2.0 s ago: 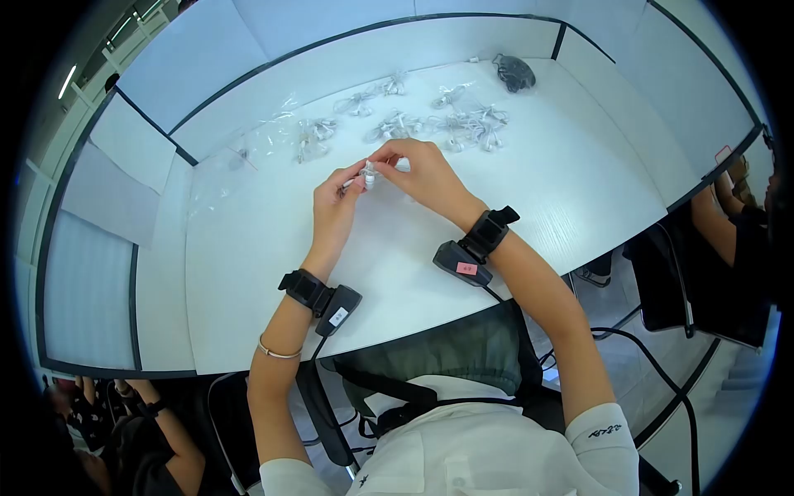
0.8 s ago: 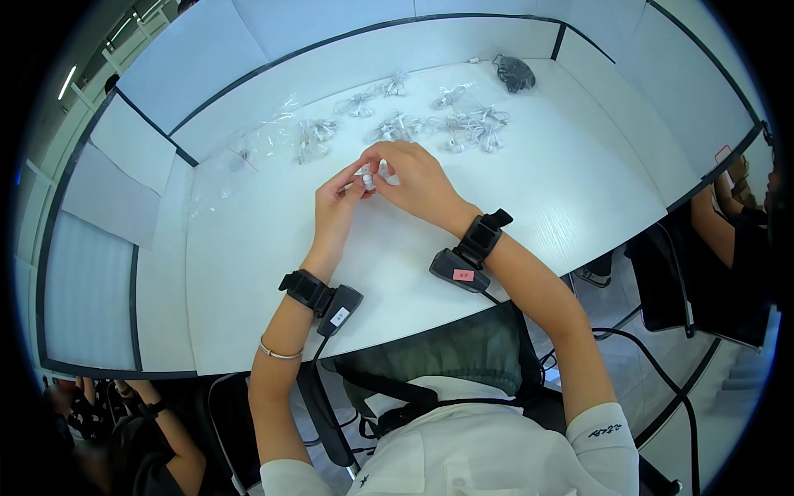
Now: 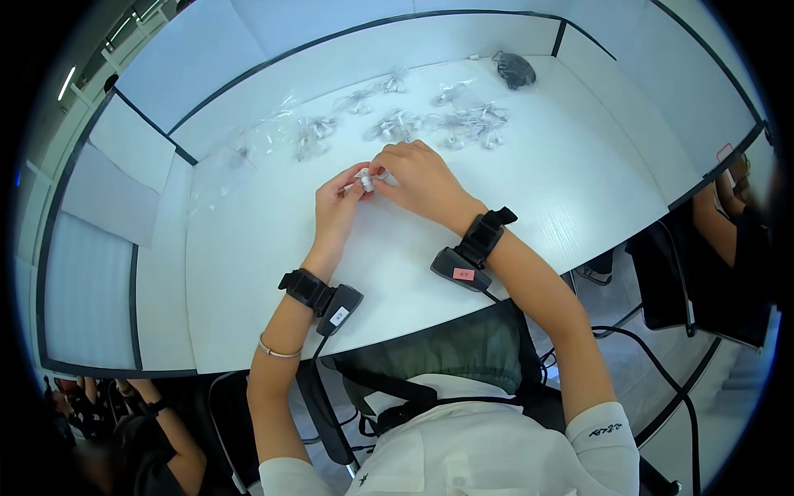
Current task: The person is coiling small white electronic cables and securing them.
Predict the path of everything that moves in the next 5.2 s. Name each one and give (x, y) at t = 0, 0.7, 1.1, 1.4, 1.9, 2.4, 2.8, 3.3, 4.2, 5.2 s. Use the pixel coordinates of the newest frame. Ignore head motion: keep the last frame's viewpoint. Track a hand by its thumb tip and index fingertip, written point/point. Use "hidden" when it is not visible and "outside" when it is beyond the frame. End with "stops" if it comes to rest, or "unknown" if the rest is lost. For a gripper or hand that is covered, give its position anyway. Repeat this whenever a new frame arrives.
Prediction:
left hand: (362, 181)/(370, 165) (365, 185)/(372, 168) (370, 184)/(372, 171) (372, 181)/(372, 170) (365, 185)/(370, 173) (364, 185)/(369, 172) (360, 177)/(363, 164) stops
right hand: (380, 179)/(382, 174) (378, 175)/(383, 171) (378, 178)/(380, 175) (377, 176)/(380, 171) (375, 174)/(371, 167) (378, 176)/(377, 171) (373, 169)/(376, 164) stops

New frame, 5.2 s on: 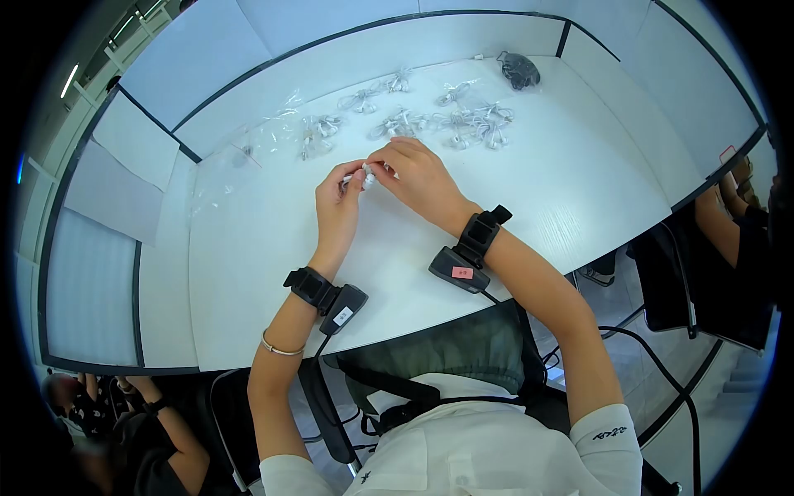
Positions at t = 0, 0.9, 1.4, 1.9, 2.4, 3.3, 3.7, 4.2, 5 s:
right hand: (376, 166)/(377, 162) (379, 165)/(374, 161) (378, 168)/(373, 164) (377, 167)/(371, 162) (378, 165)/(373, 159) (380, 163)/(381, 160) (380, 164)/(383, 160) (378, 159)/(388, 140) (368, 163)/(385, 146)

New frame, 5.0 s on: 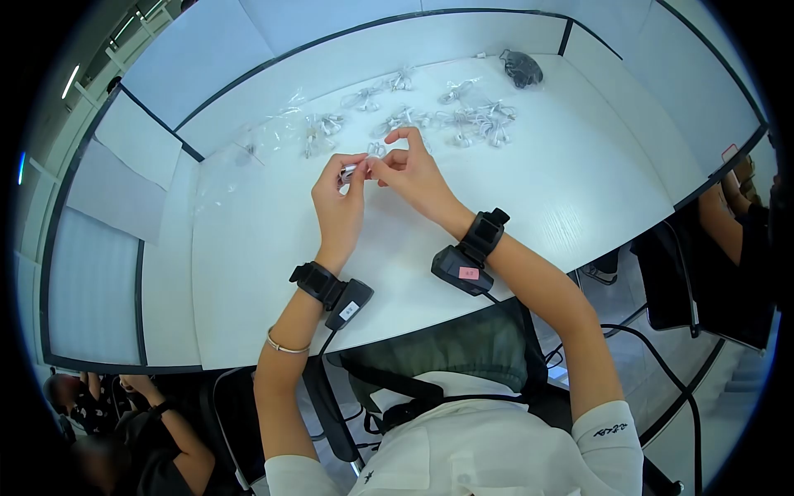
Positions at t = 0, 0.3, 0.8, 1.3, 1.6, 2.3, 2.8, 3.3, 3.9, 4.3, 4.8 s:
left hand: (362, 163)/(365, 160) (362, 161)/(363, 156) (359, 159)/(359, 156) (352, 158)/(352, 153) (351, 157)/(351, 153) (359, 162)/(358, 156) stops
right hand: (372, 161)/(388, 145) (374, 158)/(380, 159) (376, 168)/(387, 162) (375, 171)/(391, 166) (376, 170)/(393, 166) (376, 164)/(367, 178) (377, 161)/(373, 173) stops

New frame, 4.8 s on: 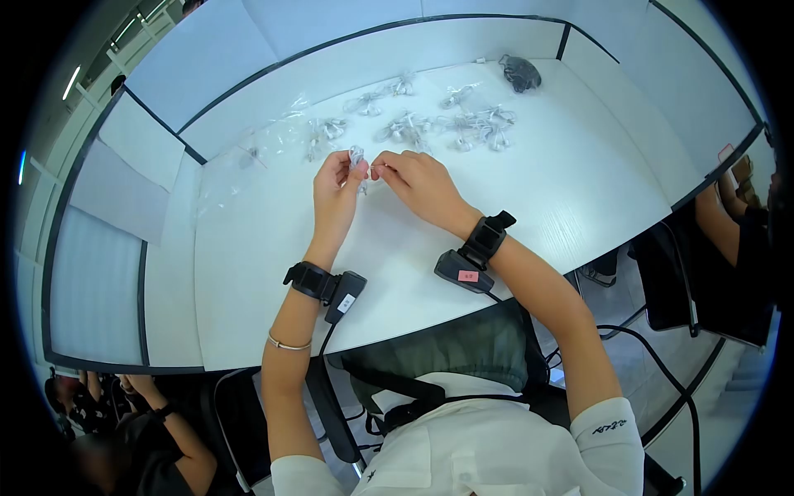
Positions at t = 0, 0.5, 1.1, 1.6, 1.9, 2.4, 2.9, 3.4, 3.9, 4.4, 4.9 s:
coiled white earphone cable: (359, 167) (361, 178) (367, 188) (372, 186) (376, 181) (377, 177) (378, 174) (362, 167) stops
left hand: (364, 161)/(361, 159) (365, 167)/(364, 166) (366, 168)/(373, 165) (373, 175)/(373, 177) (377, 175)/(376, 173) (370, 170)/(371, 167) (370, 169)/(369, 166) (354, 168)/(357, 149) (351, 164)/(358, 153) (372, 179)/(378, 151) (367, 180)/(360, 148)
right hand: (384, 169)/(381, 174) (384, 174)/(383, 176) (380, 170)/(383, 157) (384, 178)/(384, 170) (386, 175)/(391, 170) (385, 166)/(387, 166) (385, 161)/(387, 165) (379, 178)/(375, 168) (376, 182)/(380, 177) (386, 176)/(385, 170) (386, 170)/(382, 154)

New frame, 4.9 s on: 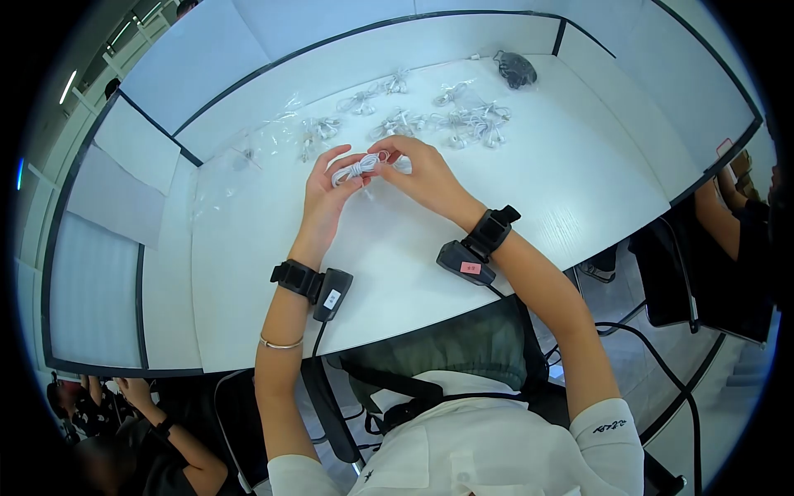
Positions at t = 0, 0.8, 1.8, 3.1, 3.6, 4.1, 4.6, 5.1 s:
coiled white earphone cable: (361, 166) (349, 167) (318, 176) (306, 185) stops
coiled white earphone cable: hidden hidden (390, 167) (384, 169) (366, 170) (367, 183) (353, 177) (360, 171)
left hand: (359, 179)/(352, 147) (331, 165)/(338, 157) (301, 174)/(307, 170) (322, 170)/(329, 155) (362, 180)/(348, 169) (366, 176)/(375, 175) (345, 168)/(361, 157) (369, 178)/(361, 159)
right hand: (379, 169)/(374, 152) (382, 160)/(381, 162) (400, 163)/(395, 153) (377, 179)/(374, 159) (388, 172)/(384, 139) (382, 180)/(387, 177) (376, 174)/(379, 177) (383, 182)/(382, 154)

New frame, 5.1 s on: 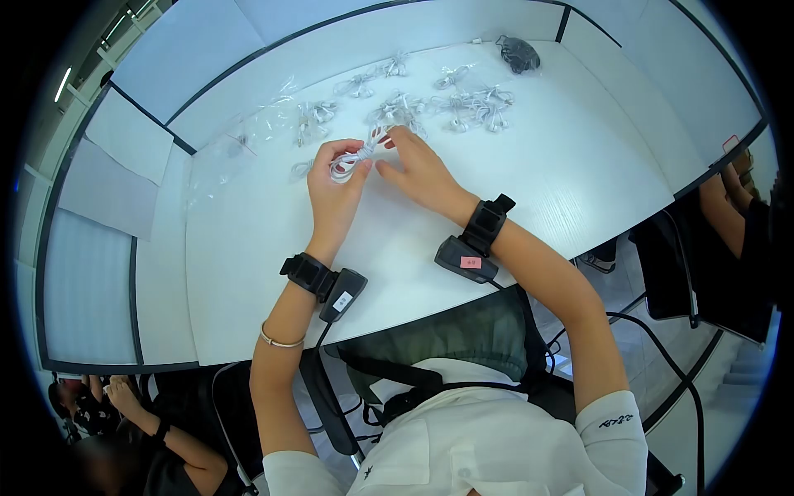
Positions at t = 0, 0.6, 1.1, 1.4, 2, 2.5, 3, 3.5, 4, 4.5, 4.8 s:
coiled white earphone cable: (303, 169) (303, 169) (303, 169) (303, 169) (303, 169) (303, 169) (316, 166) (334, 157) (341, 151) (323, 157) (327, 154)
coiled white earphone cable: (359, 155) (360, 156) (356, 149) (361, 152) (368, 172) (362, 142) (365, 161) (352, 175) (355, 171) (360, 170) (369, 171)
left hand: (368, 162)/(360, 143) (364, 162)/(359, 149) (363, 158)/(351, 139) (352, 146)/(355, 137) (357, 151)/(376, 162) (318, 141)/(331, 129) (297, 180)/(306, 160) (337, 166)/(337, 149) (337, 163)/(337, 146) (314, 166)/(315, 149) (337, 154)/(336, 141)
right hand: (383, 167)/(381, 137) (384, 154)/(381, 151) (383, 152)/(375, 159) (371, 170)/(368, 163) (381, 147)/(385, 153) (398, 125)/(385, 125) (393, 145)/(385, 142) (378, 158)/(370, 154) (383, 152)/(378, 147) (386, 149)/(379, 147) (389, 141)/(384, 137)

